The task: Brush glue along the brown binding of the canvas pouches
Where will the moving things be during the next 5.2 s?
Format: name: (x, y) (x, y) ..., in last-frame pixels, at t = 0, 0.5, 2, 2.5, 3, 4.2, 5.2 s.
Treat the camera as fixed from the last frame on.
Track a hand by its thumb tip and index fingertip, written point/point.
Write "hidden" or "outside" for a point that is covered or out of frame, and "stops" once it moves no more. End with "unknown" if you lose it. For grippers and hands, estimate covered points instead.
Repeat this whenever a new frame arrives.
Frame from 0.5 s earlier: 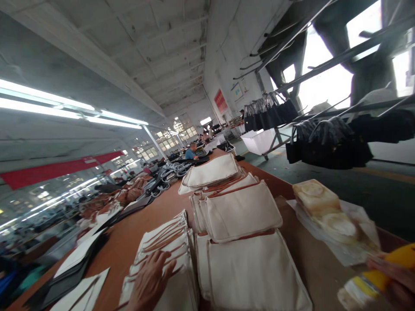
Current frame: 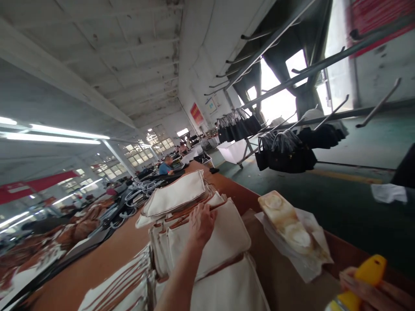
yellow glue brush: hidden (357, 286) (314, 281) (319, 294) (341, 291) (316, 306) outside
brown-trimmed canvas pouch: (211, 239) (222, 249) hidden hidden outside outside outside
left hand: (215, 211)/(211, 209) (220, 218)/(222, 222) unknown

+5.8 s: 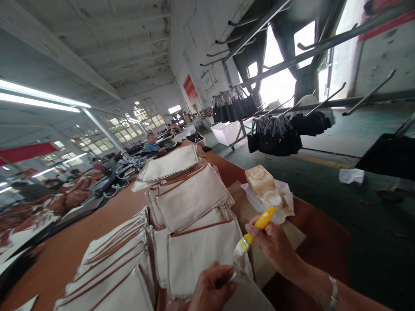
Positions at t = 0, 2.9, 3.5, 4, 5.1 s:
yellow glue brush: (254, 232) (290, 236) (294, 230) (269, 220) (272, 232)
brown-trimmed canvas pouch: (200, 253) (200, 253) (211, 240) (230, 255) (231, 265)
left hand: (241, 284)/(238, 292) (149, 242)/(156, 229) (232, 231)/(232, 233) (245, 253)/(247, 254) (249, 261)/(243, 266)
right hand: (246, 228)/(250, 235) (285, 225)/(289, 236) (293, 217)/(292, 226) (263, 215)/(266, 222) (265, 224)/(270, 233)

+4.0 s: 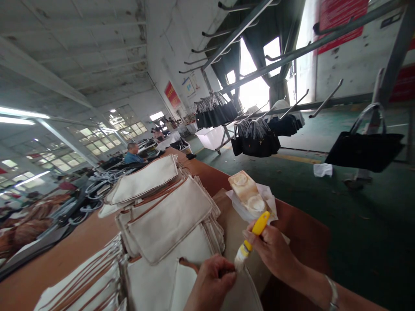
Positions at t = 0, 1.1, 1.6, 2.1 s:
yellow glue brush: (252, 238) (256, 252) (293, 194) (267, 199)
brown-trimmed canvas pouch: (211, 294) outside outside hidden
left hand: (232, 278)/(235, 278) (237, 289)/(231, 296) (96, 303)/outside unknown
right hand: (246, 233)/(251, 240) (248, 245)/(255, 253) (286, 191)/(284, 196) (261, 200)/(259, 203)

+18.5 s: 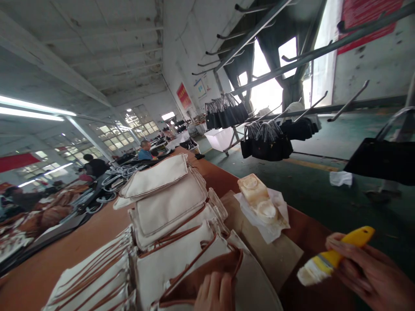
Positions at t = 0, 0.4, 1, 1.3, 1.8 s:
yellow glue brush: (335, 257) (335, 252) (298, 241) (275, 243) (283, 231)
brown-trimmed canvas pouch: (224, 281) (232, 285) (244, 291) (247, 295) (253, 300)
right hand: (332, 241)/(329, 246) (332, 236)/(333, 244) (299, 231)/(297, 235) (270, 233)/(274, 239) (277, 227)/(278, 233)

